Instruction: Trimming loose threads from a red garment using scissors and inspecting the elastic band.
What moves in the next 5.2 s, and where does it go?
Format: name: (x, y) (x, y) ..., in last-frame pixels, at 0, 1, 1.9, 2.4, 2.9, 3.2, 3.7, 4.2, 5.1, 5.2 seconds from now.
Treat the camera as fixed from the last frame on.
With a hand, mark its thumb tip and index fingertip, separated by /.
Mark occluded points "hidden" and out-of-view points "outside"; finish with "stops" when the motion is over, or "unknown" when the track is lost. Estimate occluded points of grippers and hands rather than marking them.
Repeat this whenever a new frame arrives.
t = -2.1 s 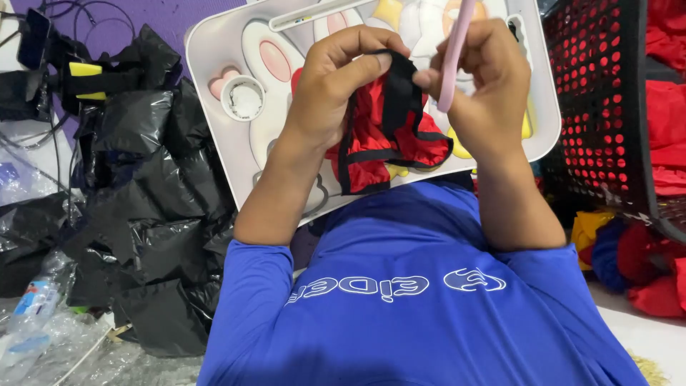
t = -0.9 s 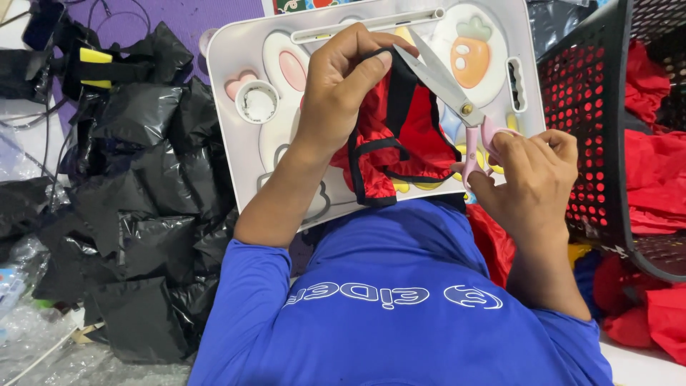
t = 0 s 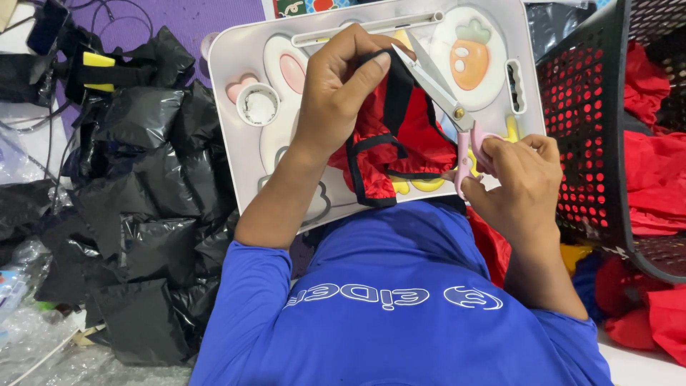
pink-handled scissors: (460, 115) (456, 114) (461, 119) (468, 117) (467, 116) (487, 111) (462, 116) (459, 117) (486, 111) (478, 114)
left hand: (385, 56)/(380, 71) (380, 52)/(393, 53) (380, 47)/(392, 59) (378, 50)/(384, 74) (379, 54)/(387, 75) (377, 51)/(383, 74) (368, 40)/(387, 54) (394, 63)/(395, 52) stops
right hand: (481, 169)/(489, 166) (473, 163)/(477, 168) (453, 161)/(489, 163) (462, 149)/(500, 160) (481, 146)/(496, 156) (461, 163)/(506, 153) (459, 166)/(490, 160) (454, 164)/(489, 163) (453, 178)/(491, 162) (452, 181)/(493, 169)

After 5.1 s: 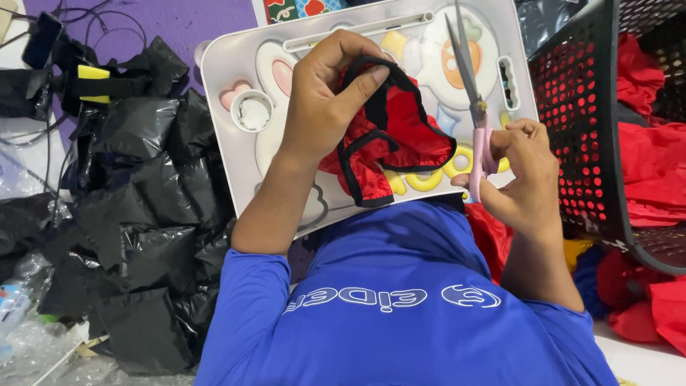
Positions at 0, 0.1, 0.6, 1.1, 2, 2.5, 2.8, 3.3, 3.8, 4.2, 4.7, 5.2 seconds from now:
red garment with black elastic trim: (389, 132) (389, 131) (385, 124) (383, 124) (375, 108) (373, 110) (380, 122) (383, 125) (384, 138) (381, 138) stops
pink-handled scissors: (479, 109) (471, 113) (453, 126) (476, 123) (476, 127) (456, 131) (490, 112) (458, 122) (454, 142) (450, 145) (465, 134) (445, 147)
left hand: (385, 70)/(382, 61) (385, 68)/(383, 60) (372, 67)/(379, 57) (355, 82)/(366, 73) (356, 61)/(364, 87) (350, 65)/(361, 84) (368, 66)/(366, 50) (379, 70)/(366, 58) (391, 89)/(375, 77) stops
right hand: (448, 178)/(486, 160) (448, 180)/(488, 167) (479, 177)/(484, 171) (456, 194)/(494, 176) (463, 194)/(500, 167) (461, 171)/(497, 188) (461, 186)/(503, 164) (448, 192)/(473, 166) (477, 209)/(472, 189) (473, 207)/(471, 189) (497, 204)/(481, 183) (480, 208)/(463, 187)

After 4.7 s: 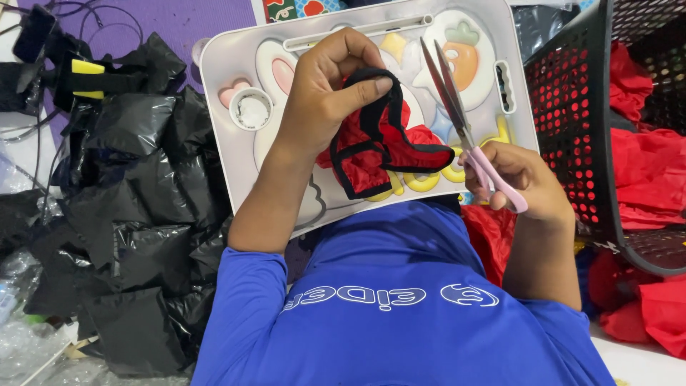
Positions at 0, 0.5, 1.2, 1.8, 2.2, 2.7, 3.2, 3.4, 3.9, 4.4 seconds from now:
red garment with black elastic trim: (382, 135) (378, 137) (380, 136) (381, 131) (381, 129) (378, 128) (374, 121) (374, 120) (361, 116) (355, 120)
pink-handled scissors: (465, 134) (443, 147) (462, 135) (459, 133) (464, 130) (463, 130) (458, 134) (461, 132) (448, 137) (444, 137)
left hand: (389, 84)/(376, 71) (389, 87)/(376, 75) (387, 81)/(376, 72) (367, 77)/(382, 71) (362, 73)/(380, 71) (357, 74)/(379, 75) (362, 67)/(373, 81) (360, 70)/(368, 86) (362, 68)/(358, 84) (360, 67)/(354, 74)
right hand: (496, 203)/(480, 183) (479, 207)/(462, 187) (495, 203)/(479, 182) (462, 203)/(479, 174) (475, 181)/(488, 170) (482, 178)/(484, 174) (460, 199)/(495, 182) (459, 200)/(488, 175) (457, 196)/(491, 181) (458, 183)/(493, 183)

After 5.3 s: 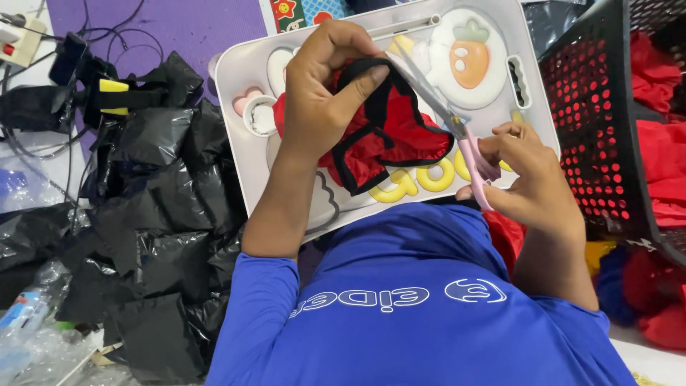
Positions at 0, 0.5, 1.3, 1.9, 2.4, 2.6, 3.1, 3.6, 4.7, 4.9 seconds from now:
red garment with black elastic trim: (382, 124) (379, 124) (384, 117) (387, 123) (389, 124) (393, 128) stops
pink-handled scissors: (457, 123) (476, 124) (489, 91) (487, 97) (518, 120) stops
left hand: (384, 67)/(374, 57) (367, 62)/(398, 35) (365, 49)/(368, 45) (371, 63)/(375, 53) (388, 71)/(380, 62) (390, 88)/(392, 75) (395, 96)/(395, 83) (396, 83)/(414, 83) (408, 82)/(406, 86) (401, 80)/(409, 85)
right hand: (454, 194)/(475, 165) (474, 200)/(480, 176) (493, 132)/(511, 133) (503, 131)/(517, 134) (482, 105)/(502, 89) (435, 97)/(459, 73) (450, 72)/(439, 74) (438, 90)/(442, 72) (425, 85)/(428, 87) (454, 74)/(452, 72)

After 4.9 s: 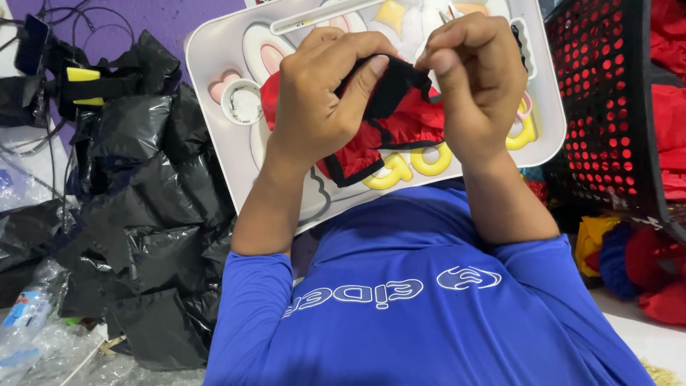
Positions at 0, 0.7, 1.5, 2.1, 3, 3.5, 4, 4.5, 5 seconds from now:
red garment with black elastic trim: (379, 118) (372, 121) (387, 112) (387, 104) (376, 114) (375, 123) stops
pink-handled scissors: (523, 105) (523, 105) (523, 105) (483, 61) (456, 93) (438, 99) (443, 96) (441, 101) (438, 105)
left hand: (382, 57)/(392, 62) (383, 56)/(386, 68) (382, 42)/(390, 57) (366, 30)/(383, 28) (362, 34)/(373, 35) (368, 43)/(381, 45) (369, 46)/(384, 48) (367, 46)/(381, 42) (367, 49)/(380, 43)
right hand: (444, 47)/(442, 44) (401, 54)/(402, 48) (513, 22)/(502, 28) (485, 114)/(510, 91) (447, 170)/(463, 123) (433, 163)/(459, 138) (431, 140)/(481, 148) (432, 162)/(465, 145) (433, 162)/(464, 151)

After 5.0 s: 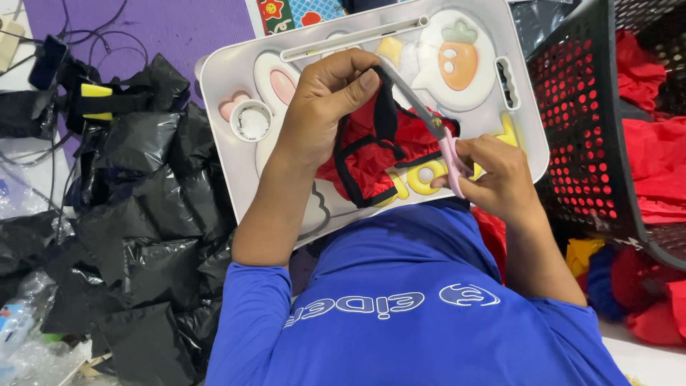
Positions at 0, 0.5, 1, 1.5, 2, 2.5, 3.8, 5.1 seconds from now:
red garment with black elastic trim: (379, 139) (380, 138) (381, 139) (386, 139) (389, 130) (388, 136) (355, 96) (317, 100)
pink-handled scissors: (437, 124) (441, 126) (443, 119) (460, 100) (497, 101) (467, 91) stops
left hand: (376, 76)/(386, 71) (377, 77)/(387, 70) (384, 82)/(393, 72) (389, 79)/(400, 80) (381, 72)/(391, 66) (398, 84)/(400, 95) (293, 43)/(298, 63) (366, 65)/(380, 69)
right hand: (430, 180)/(459, 170) (430, 194)/(454, 162) (425, 174)/(454, 164) (440, 162)/(461, 131) (508, 138)/(525, 138) (468, 102)/(488, 87) (484, 93)/(476, 90) (428, 89)/(422, 95)

